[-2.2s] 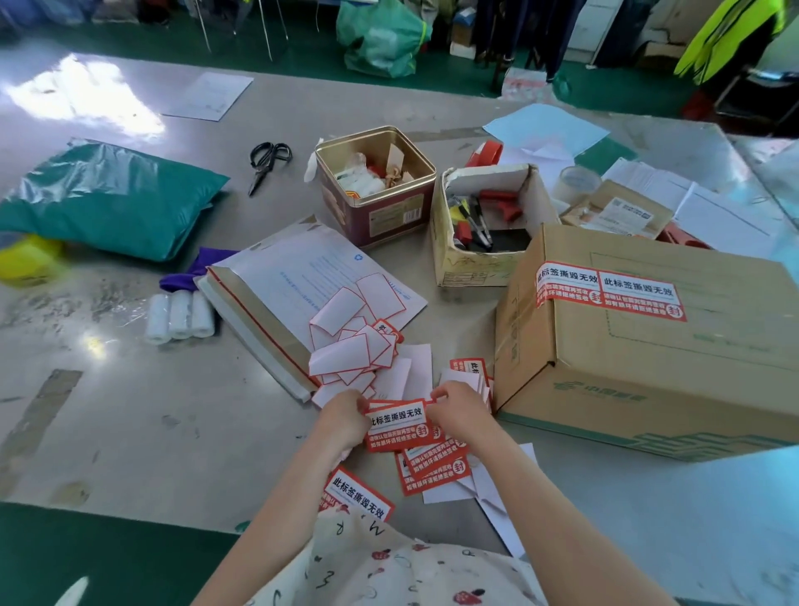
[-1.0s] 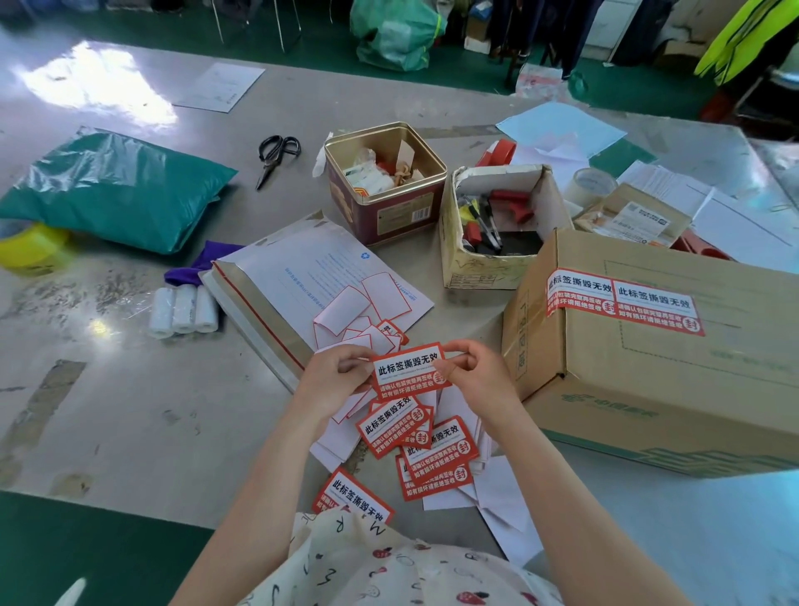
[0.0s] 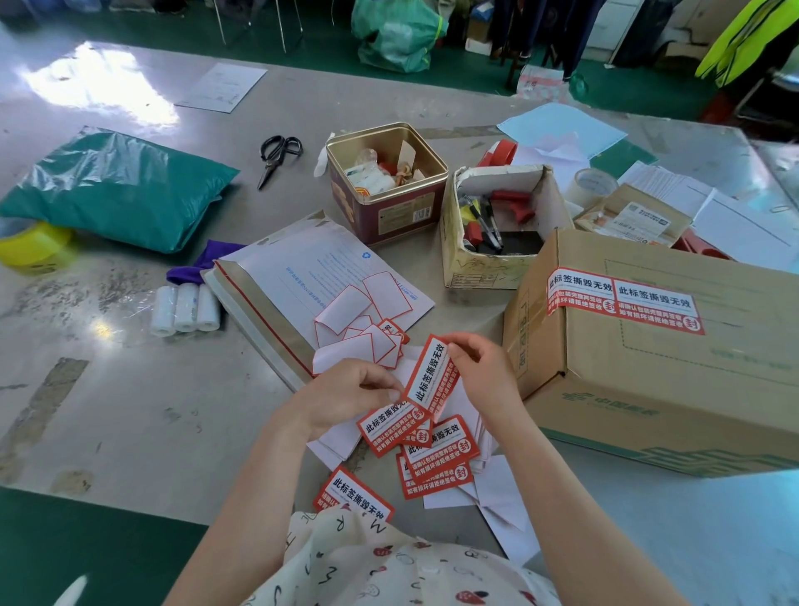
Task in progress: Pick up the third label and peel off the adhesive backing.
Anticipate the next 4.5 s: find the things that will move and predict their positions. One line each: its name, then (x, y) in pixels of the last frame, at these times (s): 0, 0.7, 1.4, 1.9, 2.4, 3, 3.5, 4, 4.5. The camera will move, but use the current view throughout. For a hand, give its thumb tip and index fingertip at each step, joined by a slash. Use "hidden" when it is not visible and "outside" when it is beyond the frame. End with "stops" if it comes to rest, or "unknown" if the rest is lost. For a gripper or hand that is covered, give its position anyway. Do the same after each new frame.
red and white seal label: (432, 376) (435, 370) (405, 357) (400, 367) (401, 371) (406, 364) (415, 367) (402, 349) (416, 332)
white backing paper with red outline: hidden hidden hidden hidden hidden hidden (394, 369) (366, 360) (351, 360)
left hand: (401, 390)/(410, 392) (404, 385)/(414, 383) (400, 364)/(408, 367) (398, 347)/(406, 348) (401, 350)/(407, 347) (390, 344)/(390, 354) (374, 365)/(386, 365) (348, 352)/(364, 345) (333, 367)/(332, 350)
right hand: (451, 342)/(441, 334) (453, 337)/(443, 328) (413, 358)/(408, 340) (407, 355)/(398, 344) (402, 353)/(397, 346) (415, 343)/(404, 348) (422, 334)/(411, 344) (425, 329)/(411, 326) (434, 326)/(426, 317)

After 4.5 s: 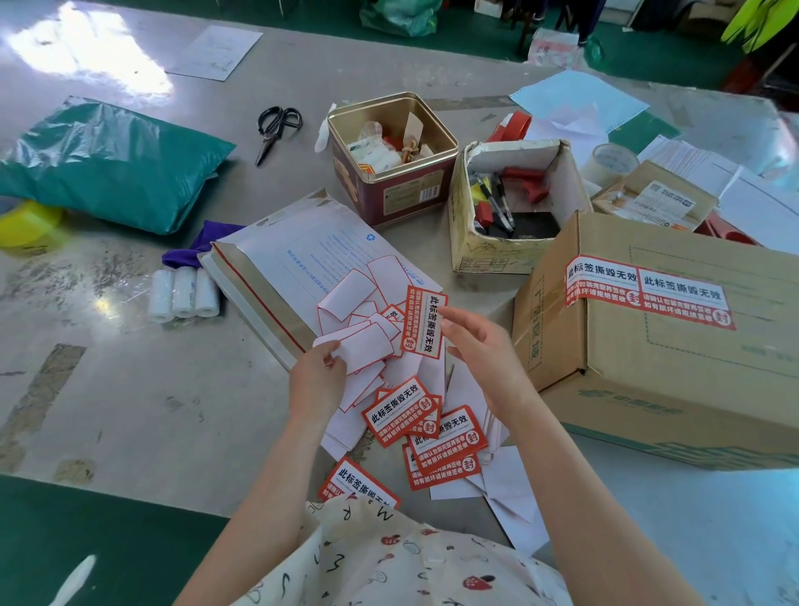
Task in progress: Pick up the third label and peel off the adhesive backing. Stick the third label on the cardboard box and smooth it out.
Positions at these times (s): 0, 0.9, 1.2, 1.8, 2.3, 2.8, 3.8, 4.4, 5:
red and white seal label: (424, 322) (430, 326) (518, 285) (781, 318) outside (792, 293) (771, 304) (761, 311) (759, 315)
left hand: (338, 356)/(336, 339) (405, 304)/(402, 297) (491, 288)/(490, 285) (757, 301)/(762, 303) (793, 272)/(766, 274) (780, 265)/(753, 269) (715, 312)/(709, 282) (719, 314)/(713, 287) (736, 322)/(722, 299)
right hand: (444, 317)/(435, 306) (452, 325)/(436, 314) (567, 302)/(547, 281) outside outside outside outside outside outside

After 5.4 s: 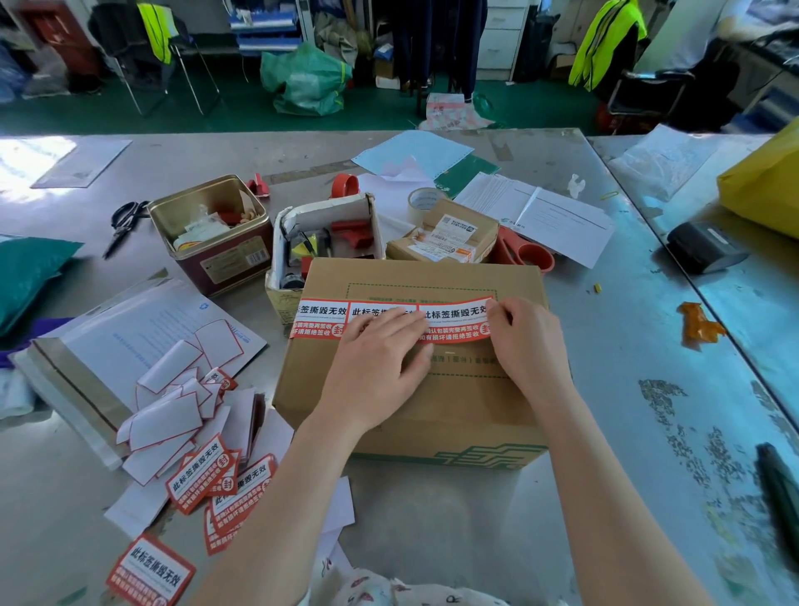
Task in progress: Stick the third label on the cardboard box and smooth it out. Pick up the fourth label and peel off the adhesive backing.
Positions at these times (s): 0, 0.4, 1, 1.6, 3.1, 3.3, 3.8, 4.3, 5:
red and white seal label: (198, 474) (198, 474) (198, 474) (198, 474) (198, 474) (198, 474) (198, 474) (196, 472) (207, 429)
left hand: (434, 342)/(430, 316) (442, 347)/(445, 330) (450, 356)/(451, 328) (499, 348)/(498, 307) (241, 367)/(253, 339) (186, 380)/(202, 357) (162, 451)/(183, 436) (188, 468)/(197, 451) (169, 439)/(183, 440)
right hand: (493, 295)/(496, 329) (492, 295)/(493, 327) (512, 307)/(509, 295) (533, 302)/(524, 298) (312, 356)/(301, 349) (238, 371)/(229, 361) (205, 437)/(206, 434) (211, 450)/(223, 445) (244, 407)/(241, 410)

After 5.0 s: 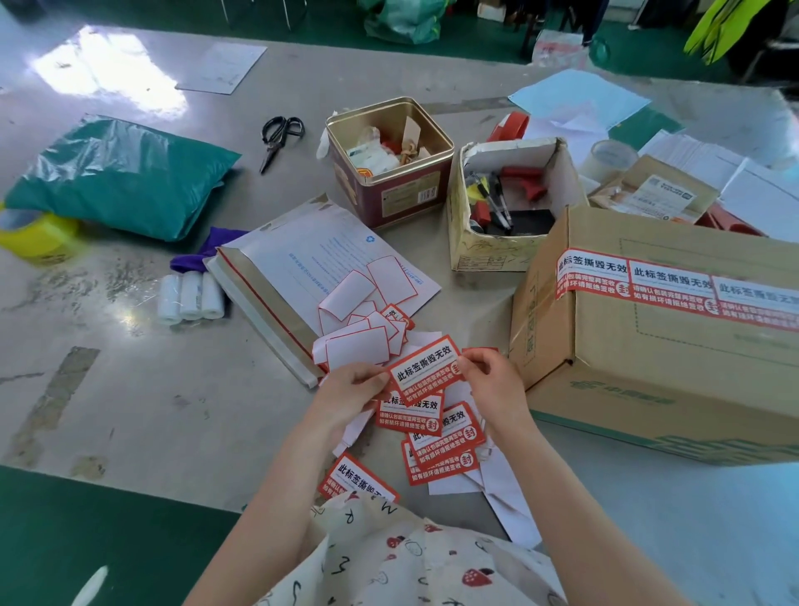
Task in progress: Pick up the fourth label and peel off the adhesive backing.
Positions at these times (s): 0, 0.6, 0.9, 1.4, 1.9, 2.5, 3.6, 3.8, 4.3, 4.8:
red and white seal label: (427, 369) (429, 370) (416, 378) (419, 380) (418, 379) (422, 372) (410, 348) (422, 355) (419, 382) (408, 393)
left hand: (387, 372)/(395, 375) (394, 370)/(402, 376) (403, 360)/(410, 369) (411, 358)/(418, 368) (412, 355)/(419, 365) (415, 353)/(422, 361) (382, 357)/(389, 366) (384, 358)/(390, 370) (399, 363)/(395, 374) (396, 357)/(383, 365)
right hand: (463, 354)/(457, 356) (458, 355)/(458, 345) (417, 366)/(408, 353) (415, 361)/(404, 353) (415, 358)/(406, 351) (424, 345)/(415, 350) (430, 333)/(421, 346) (433, 328)/(415, 341) (427, 352)/(408, 335) (413, 369)/(403, 366)

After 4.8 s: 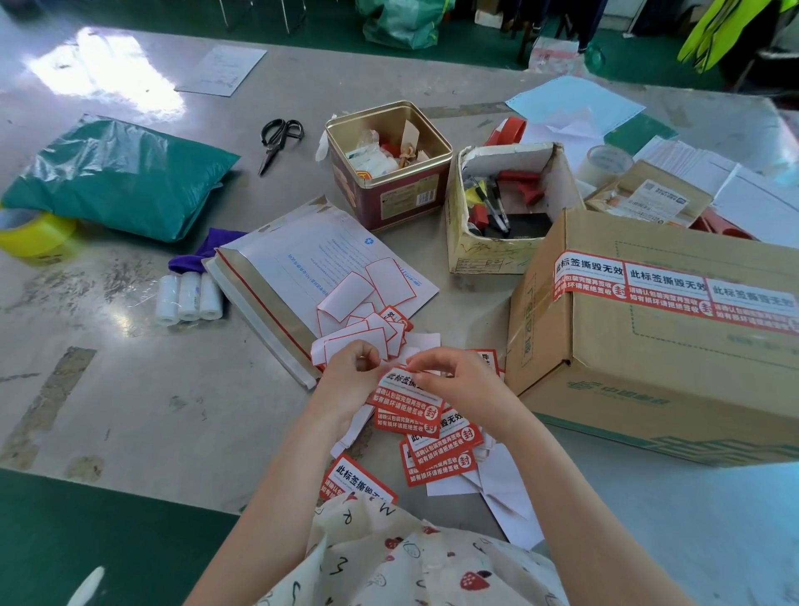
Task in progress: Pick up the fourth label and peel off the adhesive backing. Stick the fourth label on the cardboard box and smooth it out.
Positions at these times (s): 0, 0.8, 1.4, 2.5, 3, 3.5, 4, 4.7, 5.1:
red and white seal label: (407, 394) (430, 360) (428, 338) (420, 340) (416, 339) (414, 319) (512, 317) outside outside
white backing paper with red outline: hidden (383, 369) (358, 357) (374, 359) stops
left hand: (395, 358)/(381, 366) (355, 357)/(372, 350) (332, 367)/(343, 343) (385, 325)/(386, 320) (383, 322)/(379, 317) (382, 306)/(379, 305) (475, 290)/(460, 302) outside outside
right hand: (412, 370)/(402, 366) (437, 343)/(431, 331) (447, 333)/(447, 320) (431, 339)/(423, 325) (426, 339)/(416, 321) (433, 326)/(437, 303) (550, 313)/(534, 325) outside outside

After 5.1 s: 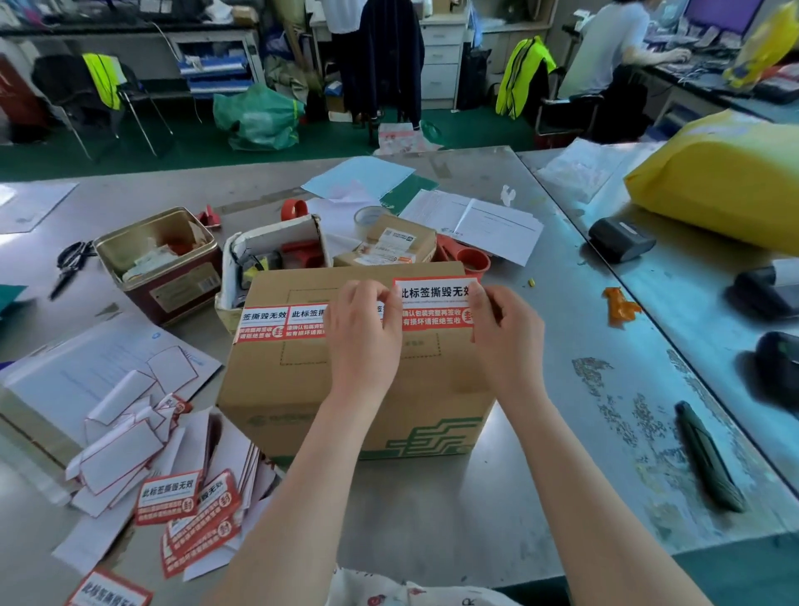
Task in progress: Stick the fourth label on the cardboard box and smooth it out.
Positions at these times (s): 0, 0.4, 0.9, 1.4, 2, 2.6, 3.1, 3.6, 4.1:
red and white seal label: (436, 302) (423, 292) (426, 293) (448, 306) stops
left hand: (397, 288)/(388, 306) (390, 281)/(382, 298) (393, 284)/(384, 300) (394, 316)/(399, 289) (409, 322)/(417, 299) (420, 330)/(423, 334) (434, 328)/(428, 306) (432, 323)/(431, 315) (435, 331)/(441, 323)
right hand: (477, 282)/(467, 306) (459, 272)/(451, 294) (463, 274)/(452, 293) (483, 283)/(476, 307) (488, 287)/(483, 313) (486, 285)/(479, 309) stops

